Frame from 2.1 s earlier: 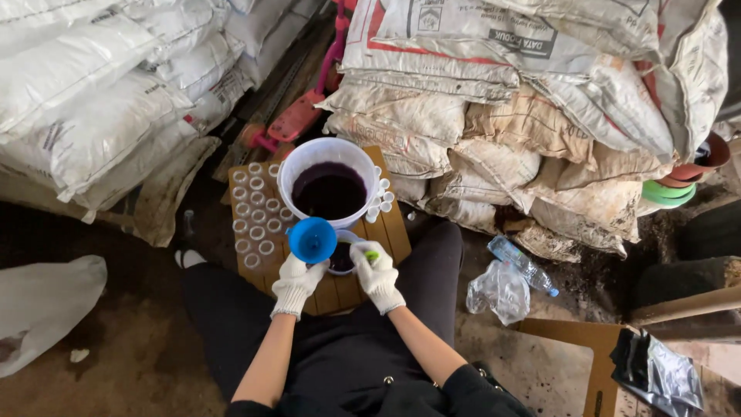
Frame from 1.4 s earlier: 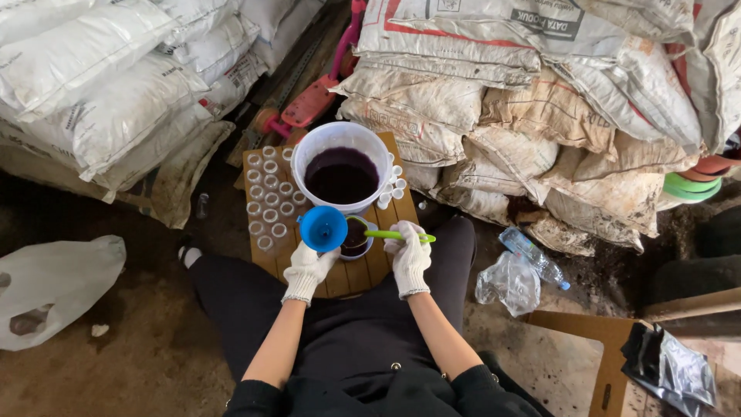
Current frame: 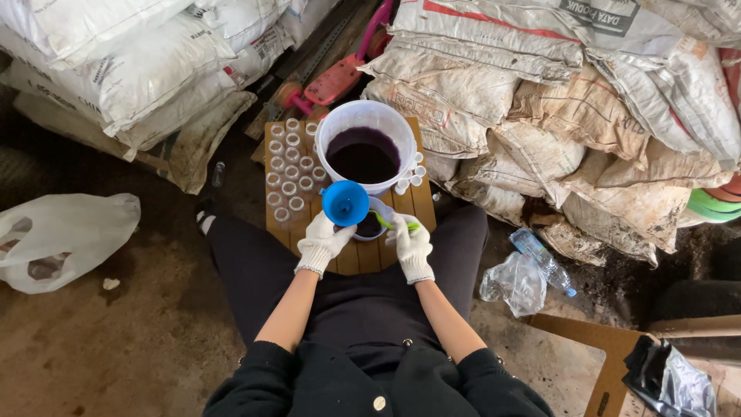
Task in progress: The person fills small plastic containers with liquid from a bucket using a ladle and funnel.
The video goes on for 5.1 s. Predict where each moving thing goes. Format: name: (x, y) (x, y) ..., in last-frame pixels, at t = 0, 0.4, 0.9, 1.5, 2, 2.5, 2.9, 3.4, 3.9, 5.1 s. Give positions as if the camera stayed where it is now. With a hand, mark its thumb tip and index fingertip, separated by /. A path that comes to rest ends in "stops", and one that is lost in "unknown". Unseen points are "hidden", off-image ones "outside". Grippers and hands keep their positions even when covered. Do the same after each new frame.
green plastic ladle: (386, 224) (392, 225) (398, 217) (384, 221) (383, 220) (399, 220) (426, 199) (404, 189) (398, 192) (383, 216)
right hand: (392, 215)/(391, 219) (412, 211)/(413, 216) (419, 218)/(427, 222) (395, 213)/(393, 215) (391, 216)/(391, 219) (429, 201)/(424, 211) (477, 189)/(460, 197) (458, 196)/(444, 195) (437, 199)/(437, 206) (395, 220)/(392, 216)

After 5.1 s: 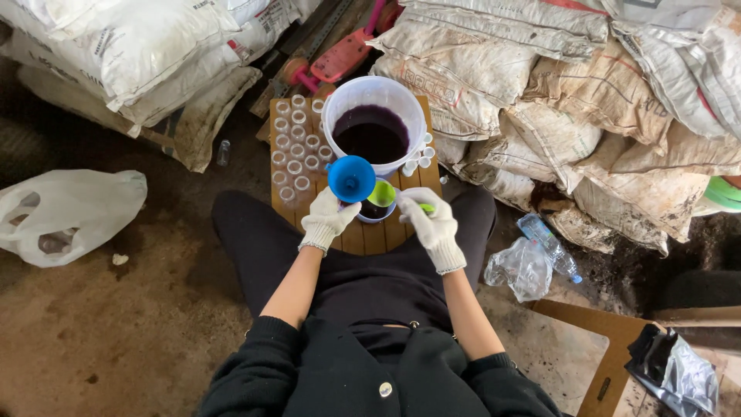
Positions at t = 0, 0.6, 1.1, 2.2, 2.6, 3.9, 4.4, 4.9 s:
green plastic ladle: (389, 197) (395, 204) (401, 203) (385, 197) (386, 198) (402, 204) (405, 199) (382, 196)
right hand: (401, 200)/(399, 197) (399, 195)/(399, 195) (423, 192)/(428, 196) (382, 206)/(383, 201) (388, 201)/(389, 198) (417, 191)/(424, 194) (426, 194)/(421, 194) (382, 206)/(379, 203)

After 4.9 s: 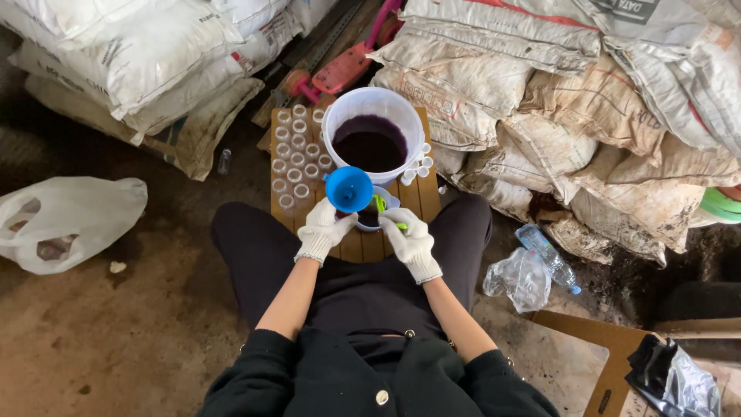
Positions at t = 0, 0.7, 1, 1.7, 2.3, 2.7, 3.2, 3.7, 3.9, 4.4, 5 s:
green plastic ladle: (381, 207) (403, 209) (407, 209) (403, 210) (396, 218) (401, 215) (432, 193) (405, 180) (402, 177) (421, 173) (399, 210)
right hand: (381, 218)/(379, 214) (425, 196)/(428, 200) (426, 201)/(433, 202) (418, 211)/(418, 209) (407, 210)/(408, 210) (440, 201)/(434, 205) (491, 191)/(474, 192) (470, 199)/(452, 197) (477, 202)/(461, 203) (488, 191)/(473, 200) (419, 200)/(422, 198)

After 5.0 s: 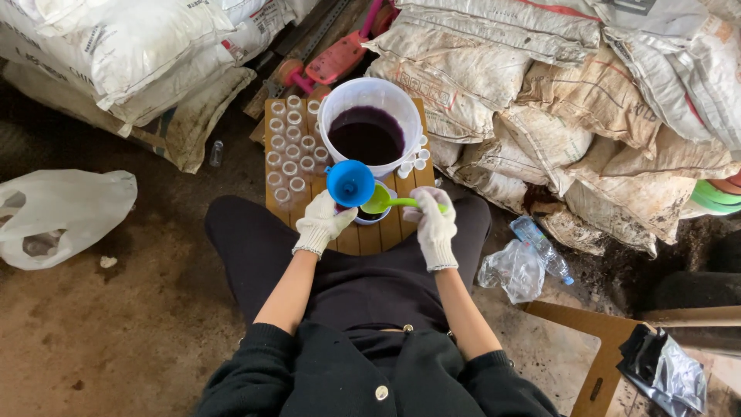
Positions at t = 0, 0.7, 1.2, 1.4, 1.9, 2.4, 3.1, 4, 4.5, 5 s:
green plastic ladle: (396, 202) (385, 206) (386, 206) (386, 206) (389, 206) (398, 204) (400, 199) (381, 198) (397, 198) (410, 197)
right hand: (417, 190)/(420, 189) (400, 197)/(403, 199) (401, 198)/(404, 199) (399, 198)/(403, 198) (400, 199)/(404, 198) (426, 198)/(431, 200) (424, 197)/(427, 198) (379, 187)/(376, 184) (405, 183)/(401, 189) (427, 179)/(427, 186)

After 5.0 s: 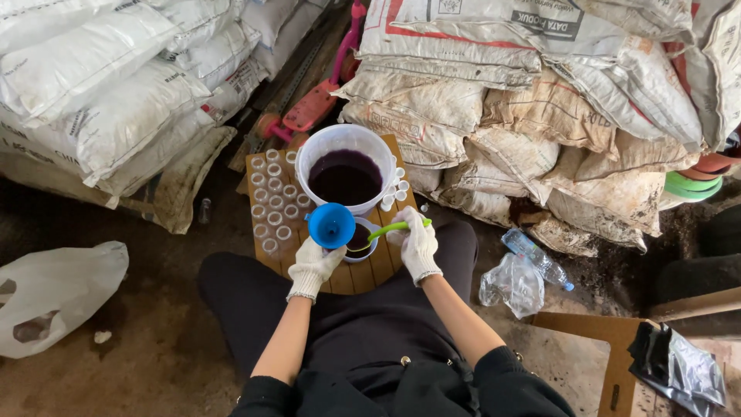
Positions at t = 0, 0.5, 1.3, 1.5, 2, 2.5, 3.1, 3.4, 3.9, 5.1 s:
green plastic ladle: (388, 228) (386, 231) (380, 236) (378, 235) (387, 233) (365, 231) (380, 235) (378, 238) (387, 231) (374, 228)
right hand: (401, 209)/(402, 215) (396, 216)/(397, 224) (364, 232)/(364, 233) (388, 218)/(383, 224) (410, 215)/(407, 222) (370, 233)/(371, 231) (360, 234)/(363, 230) (385, 218)/(383, 225) (417, 211)/(414, 222) (394, 220)/(389, 232)

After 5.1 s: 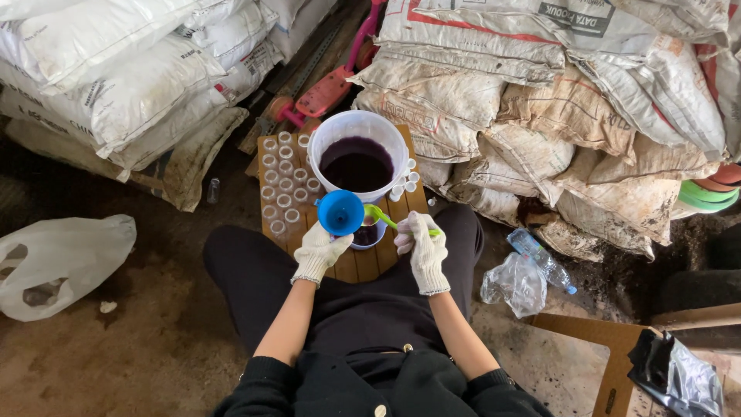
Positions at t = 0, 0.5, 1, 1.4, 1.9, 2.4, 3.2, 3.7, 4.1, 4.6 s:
green plastic ladle: (388, 221) (377, 228) (377, 234) (388, 229) (390, 226) (377, 227) (387, 226) (391, 222) (393, 223) (382, 227)
right hand: (409, 214)/(402, 226) (380, 229)/(377, 224) (381, 223)/(381, 225) (409, 213)/(412, 217) (402, 221)/(405, 225) (381, 233)/(384, 226) (406, 220)/(402, 218) (421, 217)/(419, 219) (421, 219)/(415, 226) (394, 222)/(392, 226)

